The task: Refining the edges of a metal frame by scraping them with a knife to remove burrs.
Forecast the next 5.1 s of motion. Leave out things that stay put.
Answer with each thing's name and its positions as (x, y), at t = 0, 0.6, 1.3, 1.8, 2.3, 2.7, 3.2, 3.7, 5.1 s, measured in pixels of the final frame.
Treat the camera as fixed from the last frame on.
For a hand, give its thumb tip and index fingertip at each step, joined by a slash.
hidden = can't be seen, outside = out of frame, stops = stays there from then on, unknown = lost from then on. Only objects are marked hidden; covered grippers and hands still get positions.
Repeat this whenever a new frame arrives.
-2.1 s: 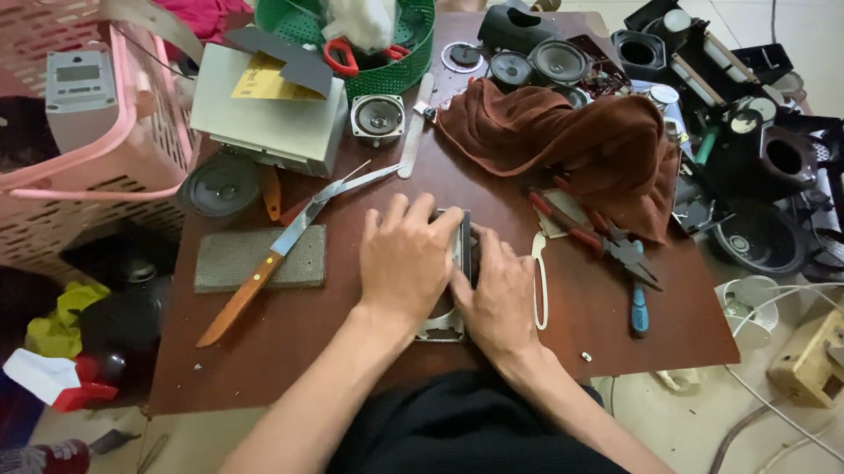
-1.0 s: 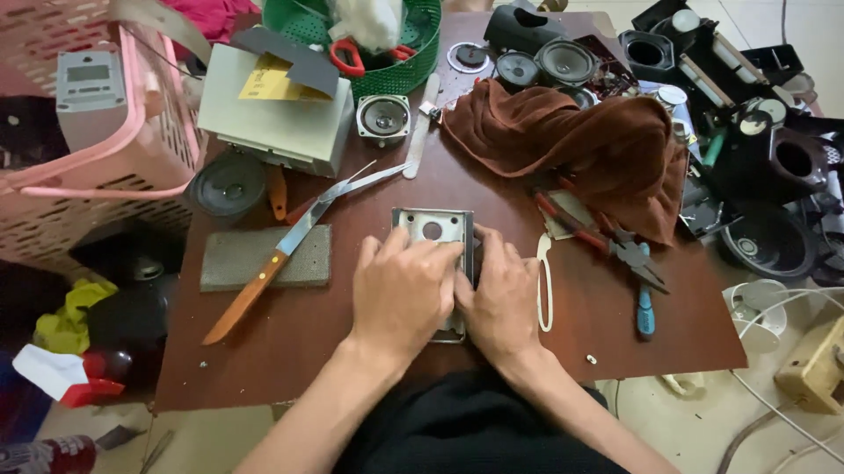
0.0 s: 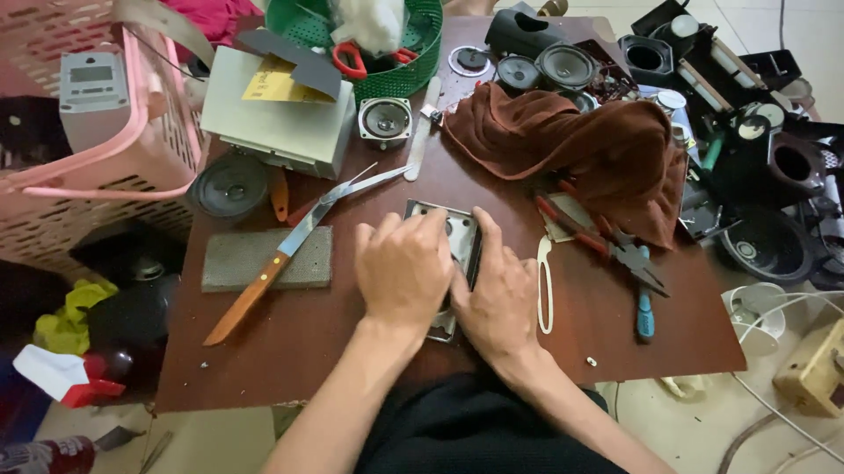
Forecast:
left hand: (436, 226)/(445, 216) (450, 225)/(458, 221) (445, 229)/(453, 219) (433, 225)/(440, 216) (425, 210)/(432, 205) (431, 216)/(438, 208) (427, 227)/(436, 218) (427, 236)/(441, 227) (417, 238)/(426, 232)
right hand: (455, 270)/(477, 204) (457, 277)/(477, 206) (451, 266)/(480, 206) (443, 269)/(479, 229) stops

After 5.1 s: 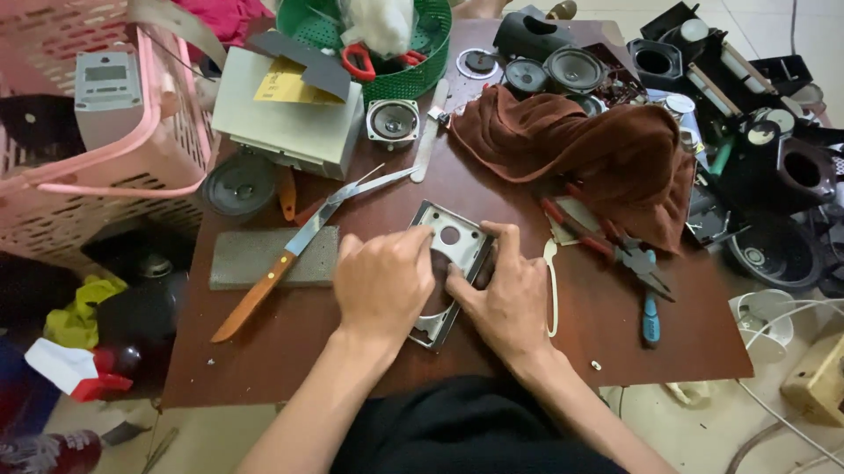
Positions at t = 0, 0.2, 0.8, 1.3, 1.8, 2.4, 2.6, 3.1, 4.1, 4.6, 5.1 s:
left hand: (423, 239)/(432, 234) (423, 241)/(432, 234) (424, 246)/(429, 236) (429, 225)/(434, 216) (425, 234)/(429, 222) (401, 228)/(408, 218) (393, 224)/(387, 217) (398, 234)/(395, 230) (430, 233)/(436, 222) (444, 231)/(439, 232) (435, 240)/(429, 243)

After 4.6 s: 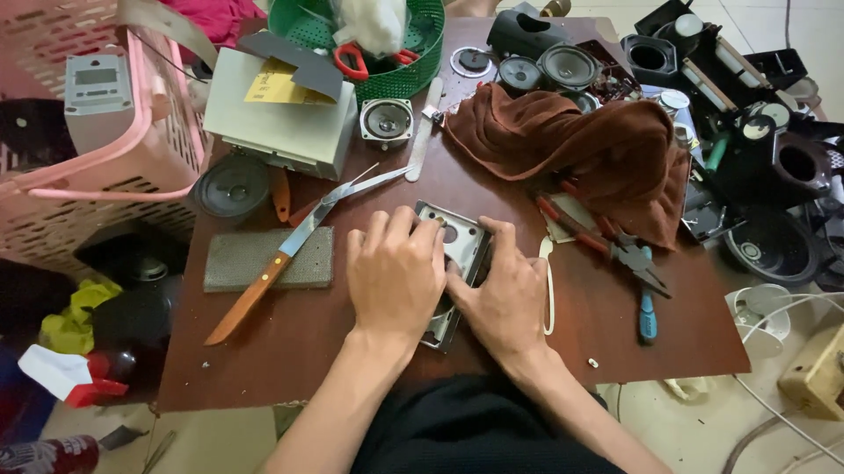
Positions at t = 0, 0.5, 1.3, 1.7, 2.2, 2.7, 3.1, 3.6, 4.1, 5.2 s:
left hand: (440, 231)/(434, 232) (430, 240)/(425, 243) (427, 238)/(423, 241) (424, 236)/(426, 235) (426, 241)/(428, 241) (427, 237)/(431, 234) (427, 235)/(427, 234) (426, 232)/(426, 236) (431, 225)/(427, 225) (429, 220)/(425, 219)

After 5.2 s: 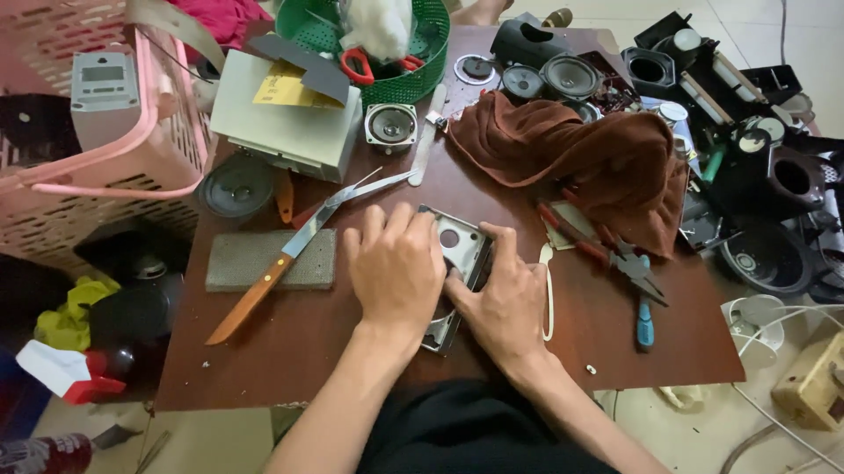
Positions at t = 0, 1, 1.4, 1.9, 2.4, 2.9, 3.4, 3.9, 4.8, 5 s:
left hand: (432, 222)/(428, 222) (430, 229)/(428, 227) (428, 247)/(426, 244) (427, 234)/(425, 232) (424, 251)/(422, 250) (428, 236)/(426, 233) (426, 239)/(424, 239) (423, 255)/(421, 252) (429, 234)/(426, 234) (422, 246)/(421, 245)

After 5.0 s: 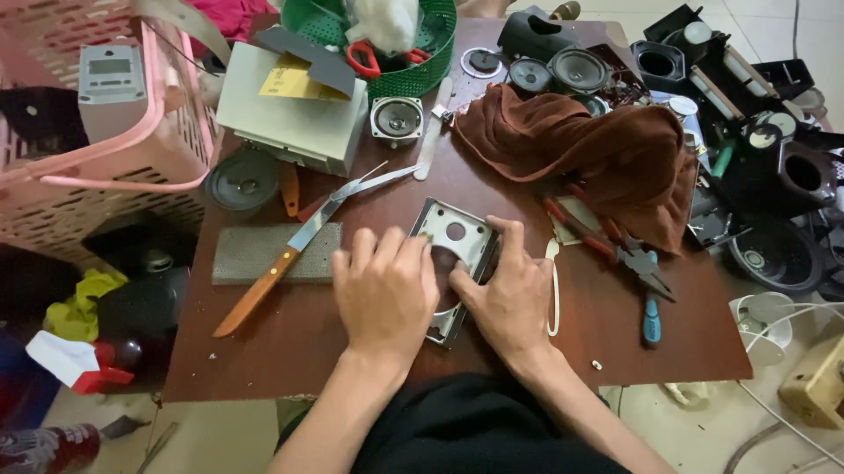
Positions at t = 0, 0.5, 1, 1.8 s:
left hand: (425, 243)/(423, 243) (427, 236)/(425, 235) (426, 245)/(424, 243) (439, 219)/(434, 214)

